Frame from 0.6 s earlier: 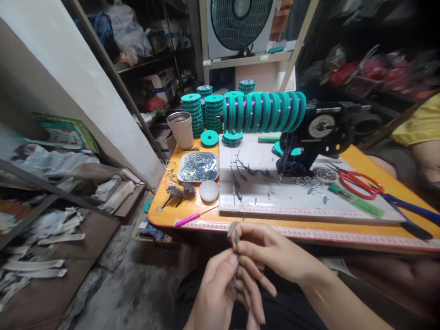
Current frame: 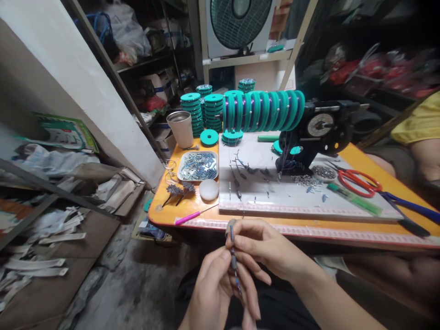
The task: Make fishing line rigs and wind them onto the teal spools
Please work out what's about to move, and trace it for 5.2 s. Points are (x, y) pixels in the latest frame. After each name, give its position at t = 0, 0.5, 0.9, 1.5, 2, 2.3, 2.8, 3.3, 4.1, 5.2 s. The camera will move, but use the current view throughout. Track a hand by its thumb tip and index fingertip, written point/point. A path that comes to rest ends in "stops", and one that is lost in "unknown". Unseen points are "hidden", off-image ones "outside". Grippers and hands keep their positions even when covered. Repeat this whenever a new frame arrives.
fishing line rig with grey sinker and beads: (234, 261) (233, 244) (240, 223) (239, 203) (235, 224) (235, 228) (233, 239) (232, 235) (233, 233) (232, 256)
left hand: (228, 246)/(261, 272) (240, 252)/(245, 248) (228, 186)/(233, 177) (243, 182)/(249, 196) (238, 192)/(248, 206) (235, 199)/(248, 214) (233, 211)/(246, 223) (231, 206)/(246, 221) (229, 205)/(247, 215) (229, 248)/(253, 257)
right hand: (235, 240)/(230, 246) (235, 237)/(237, 243) (242, 225)/(242, 231) (237, 149)/(245, 168) (234, 149)/(246, 169) (234, 148)/(247, 169) (236, 146)/(250, 169) (236, 145)/(250, 168) (237, 144)/(250, 168) (231, 215)/(228, 221)

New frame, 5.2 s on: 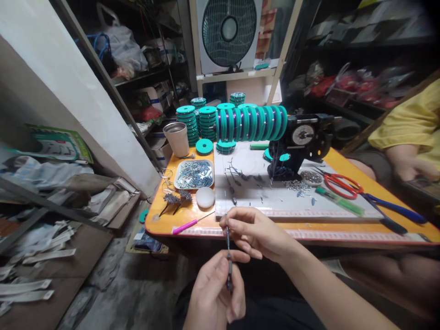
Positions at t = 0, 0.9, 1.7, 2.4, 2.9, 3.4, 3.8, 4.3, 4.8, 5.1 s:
fishing line rig with grey sinker and beads: (229, 261) (228, 222) (227, 220) (229, 228) (227, 225) (227, 219) (228, 220) (229, 226) stops
left hand: (226, 254)/(249, 262) (224, 190)/(232, 190) (229, 187)/(237, 194) (229, 199)/(237, 211) (224, 201)/(237, 202) (227, 195)/(226, 203) (230, 198)/(229, 206) (225, 200)/(230, 207) (229, 202)/(226, 212) (227, 202)/(229, 211)
right hand: (227, 221)/(224, 227) (231, 214)/(232, 220) (227, 156)/(240, 173) (225, 156)/(237, 175) (227, 154)/(239, 173) stops

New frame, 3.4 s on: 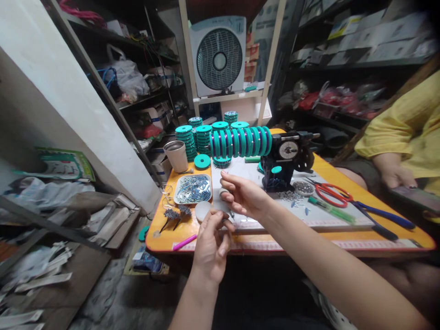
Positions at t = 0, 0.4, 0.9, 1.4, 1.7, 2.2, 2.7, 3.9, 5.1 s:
fishing line rig with grey sinker and beads: (223, 233) (224, 233) (225, 239) (226, 237) (226, 238) (226, 241) (221, 236) (231, 251) (231, 251)
fishing line rig with grey sinker and beads: hidden hidden hidden hidden hidden hidden hidden (251, 278) (252, 300)
left hand: (223, 209)/(222, 217) (225, 212)/(225, 220) (221, 215)/(226, 221) (224, 216)/(222, 226) (223, 216)/(225, 225) (227, 224)/(229, 231) (228, 243)/(219, 228) (244, 261)/(257, 286) (242, 279)/(261, 308)
right hand: (221, 172)/(233, 189) (223, 172)/(234, 188) (225, 171)/(236, 187) (224, 172)/(236, 187) (223, 172)/(235, 188) (232, 165)/(228, 179) (221, 187)/(223, 193) (239, 199)/(244, 214) (241, 199)/(245, 216)

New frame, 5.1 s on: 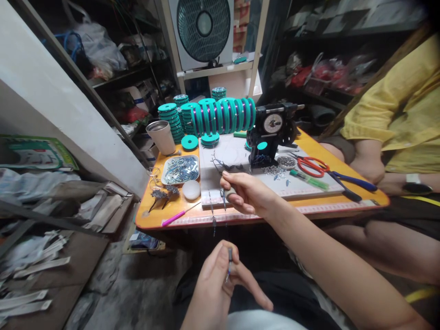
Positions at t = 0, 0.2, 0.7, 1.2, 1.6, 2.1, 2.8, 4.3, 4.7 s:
fishing line rig with grey sinker and beads: (230, 257) (228, 256) (225, 200) (224, 201) (221, 207) (227, 241) (219, 255) (226, 263) (226, 261)
left hand: (223, 243)/(237, 262) (222, 244)/(237, 262) (221, 193)/(233, 190) (223, 187)/(227, 200) (222, 193)/(229, 208) (223, 218)/(243, 221) (221, 262)/(239, 259) (229, 270)/(250, 270) (230, 268)/(248, 265)
right hand: (222, 172)/(226, 188) (222, 172)/(225, 188) (220, 176)/(217, 189) (220, 159)/(231, 173) (217, 160)/(229, 173) (220, 158)/(226, 173) (219, 241)/(217, 244) (226, 249)/(222, 252) (226, 240)/(219, 246)

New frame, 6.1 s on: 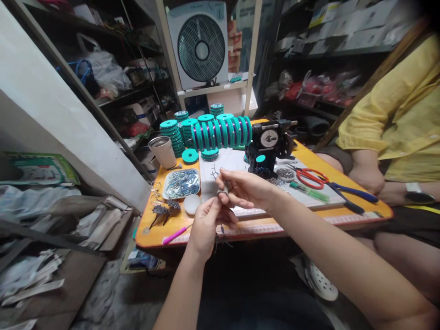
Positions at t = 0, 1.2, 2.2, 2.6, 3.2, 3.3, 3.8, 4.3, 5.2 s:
fishing line rig with grey sinker and beads: (223, 229) (225, 247) (224, 227) (221, 232) (226, 240) (226, 241) (215, 244) (215, 242) (223, 240)
left hand: (225, 197)/(231, 204) (222, 220)/(234, 228) (223, 190)/(233, 195) (219, 200)/(230, 212) (226, 218)/(240, 222) (224, 220)/(238, 222) (216, 225)/(226, 232) (216, 222)/(227, 235) (226, 247)/(217, 222)
right hand: (220, 170)/(220, 185) (217, 168)/(227, 183) (218, 165)/(220, 180) (213, 163)/(222, 176) (214, 162)/(222, 176) (215, 163)/(218, 178) (214, 221)/(214, 222) (216, 215)/(216, 222) (223, 181)/(222, 199)

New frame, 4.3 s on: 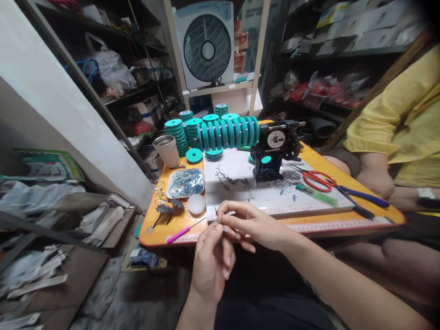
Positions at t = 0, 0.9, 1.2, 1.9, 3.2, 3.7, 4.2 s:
fishing line rig with grey sinker and beads: (222, 243) (231, 242) stops
fishing line rig with grey sinker and beads: hidden (233, 207) (234, 207) (253, 289) (247, 252) (247, 260) (246, 279)
left hand: (222, 223)/(233, 237) (231, 249)/(222, 223) (241, 215)/(245, 219) (246, 264)/(269, 279) (241, 213)/(254, 226) (243, 228)/(255, 244) (241, 253)/(262, 263)
right hand: (222, 216)/(222, 223) (230, 182)/(229, 200) (235, 177)/(238, 195) (233, 188)/(241, 202) (240, 182)/(239, 199) (233, 177)/(247, 194) (235, 179)/(243, 196)

